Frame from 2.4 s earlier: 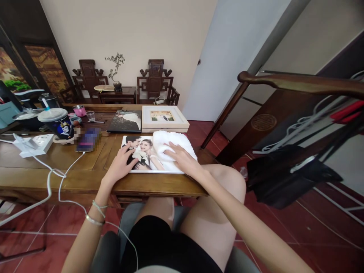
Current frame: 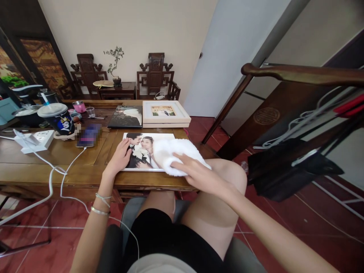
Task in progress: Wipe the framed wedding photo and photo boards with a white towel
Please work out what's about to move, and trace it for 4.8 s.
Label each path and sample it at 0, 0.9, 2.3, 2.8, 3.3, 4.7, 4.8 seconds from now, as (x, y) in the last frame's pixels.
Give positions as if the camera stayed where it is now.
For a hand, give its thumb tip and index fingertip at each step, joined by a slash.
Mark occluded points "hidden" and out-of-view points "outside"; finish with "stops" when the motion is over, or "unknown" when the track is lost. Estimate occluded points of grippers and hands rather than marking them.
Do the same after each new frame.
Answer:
white fluffy towel: (178, 156) (174, 145) (173, 154) (169, 141) (168, 152) (158, 139) (159, 149)
right hand: (191, 173)/(169, 167) (180, 157)/(163, 150) (183, 171)/(161, 166) (172, 152)/(156, 149) (176, 168)/(157, 165) (156, 150)/(145, 147) (163, 162)/(146, 161)

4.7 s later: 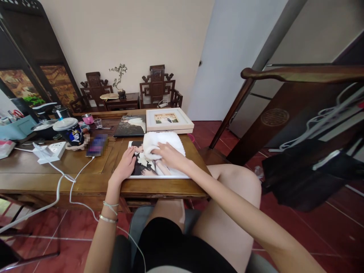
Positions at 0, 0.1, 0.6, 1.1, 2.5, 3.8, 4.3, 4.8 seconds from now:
white fluffy towel: (163, 146) (164, 156) (161, 147) (164, 159) (163, 160) (157, 143) (164, 159) (157, 148)
right hand: (161, 157)/(150, 154) (168, 169)/(152, 168) (160, 157)/(149, 154) (165, 174)/(151, 171) (166, 175)/(151, 174) (154, 152)/(144, 149) (167, 174)/(152, 171) (155, 160)/(144, 157)

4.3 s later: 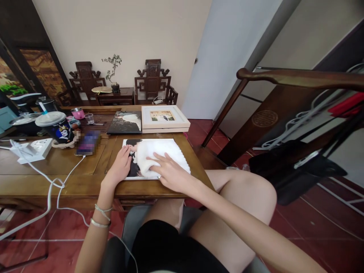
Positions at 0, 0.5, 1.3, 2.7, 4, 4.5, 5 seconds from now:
white fluffy towel: (160, 159) (153, 147) (159, 144) (155, 145) (139, 140) (174, 143) (173, 144)
left hand: (131, 156)/(133, 147) (130, 157)/(133, 147) (130, 157)/(133, 148) (131, 153)/(131, 141) (141, 164)/(139, 152) (136, 161)/(137, 149) (137, 162)/(137, 149)
right hand: (163, 175)/(147, 172) (151, 160)/(139, 156) (158, 149)/(148, 147) (151, 156)/(138, 151) (137, 148)/(127, 148) (175, 150)/(164, 147) (175, 156)/(164, 153)

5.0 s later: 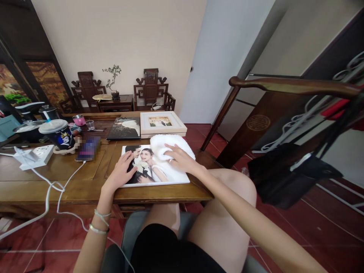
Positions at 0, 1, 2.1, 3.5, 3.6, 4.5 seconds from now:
white fluffy towel: (171, 149) (177, 157) (175, 159) (177, 176) (171, 165) (171, 179)
right hand: (173, 160)/(162, 157) (179, 171)/(167, 167) (178, 174)/(166, 171) (183, 197)/(169, 197) (175, 182)/(162, 180) (177, 200)/(163, 202)

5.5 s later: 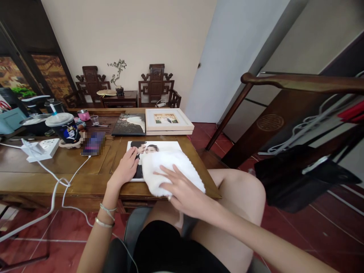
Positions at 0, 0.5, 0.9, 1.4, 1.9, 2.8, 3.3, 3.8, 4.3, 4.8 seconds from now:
white fluffy towel: (171, 173) (160, 144) (161, 152) (166, 168) (154, 141) (166, 154) (160, 179) (160, 147) (159, 143) (178, 150)
left hand: (138, 159)/(139, 149) (138, 160)/(139, 150) (137, 159)/(139, 150) (138, 160)/(139, 150) (138, 159)/(139, 150) (137, 155)/(138, 146) (136, 151)/(138, 144) (141, 160)/(144, 151) stops
right hand: (173, 193)/(156, 191) (155, 151)/(145, 149) (157, 161)/(147, 158) (167, 185)/(152, 181) (149, 151)/(141, 147) (158, 168)/(148, 161) (167, 202)/(151, 204) (154, 153)/(146, 153) (154, 147)/(149, 148) (177, 160)/(168, 157)

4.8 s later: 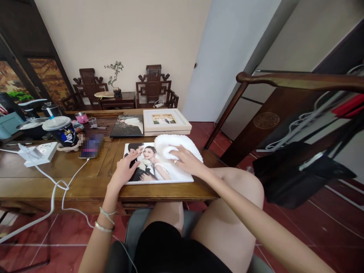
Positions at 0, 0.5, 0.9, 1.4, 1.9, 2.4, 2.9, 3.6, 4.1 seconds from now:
white fluffy towel: (177, 150) (175, 147) (174, 147) (187, 184) (174, 145) (189, 182) (171, 145) (186, 183) (169, 145)
right hand: (176, 160)/(167, 158) (175, 157)/(164, 154) (176, 156)/(164, 154) (200, 207)/(183, 211) (174, 152)/(164, 150) (200, 203)/(181, 205) (175, 154)/(163, 153) (196, 205)/(177, 209) (171, 154)/(159, 153)

